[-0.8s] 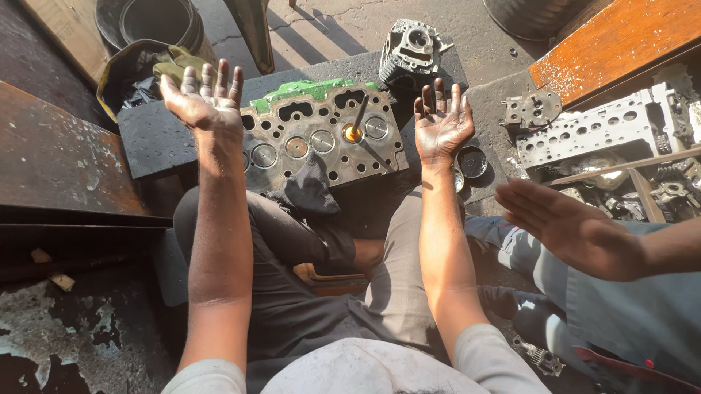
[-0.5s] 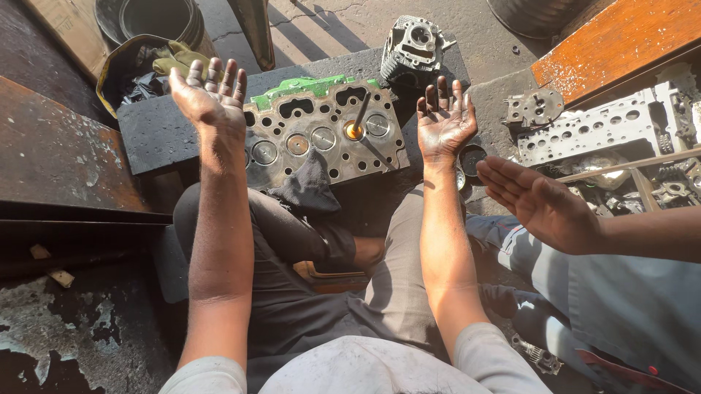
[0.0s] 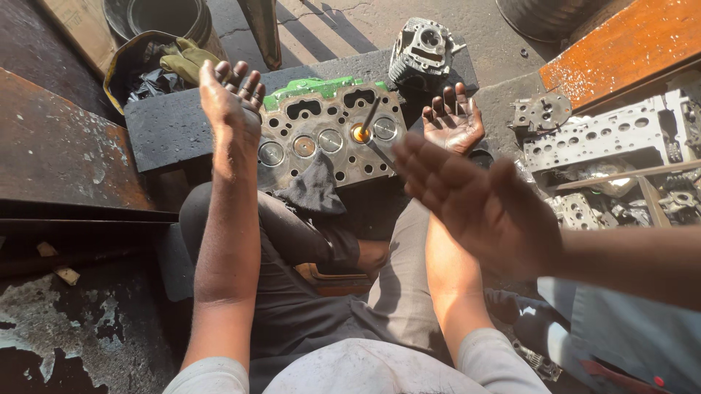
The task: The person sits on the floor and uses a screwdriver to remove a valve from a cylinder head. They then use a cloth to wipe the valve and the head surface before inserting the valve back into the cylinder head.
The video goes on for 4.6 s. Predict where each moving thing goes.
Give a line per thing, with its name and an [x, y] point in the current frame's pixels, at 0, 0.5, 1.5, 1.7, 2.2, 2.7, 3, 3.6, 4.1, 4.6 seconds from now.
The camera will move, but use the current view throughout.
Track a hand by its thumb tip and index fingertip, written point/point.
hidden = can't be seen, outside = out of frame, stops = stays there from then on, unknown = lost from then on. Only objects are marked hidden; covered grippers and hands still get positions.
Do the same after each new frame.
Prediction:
left hand: [204, 60]/[227, 60] [231, 62]/[241, 64] [258, 71]/[204, 47] [260, 71]/[208, 46] [302, 81]/[261, 43] [283, 23]/[270, 3] [333, 19]/[322, 49] [326, 37]/[307, 58] [313, 55]/[302, 45] [315, 58]/[305, 51]
right hand: [497, 134]/[444, 120] [465, 96]/[450, 85] [416, 108]/[458, 86] [414, 108]/[453, 85] [408, 115]/[451, 95] [425, 105]/[464, 85] [427, 103]/[458, 83] [422, 103]/[434, 82] [367, 104]/[368, 98] [385, 101]/[380, 96]

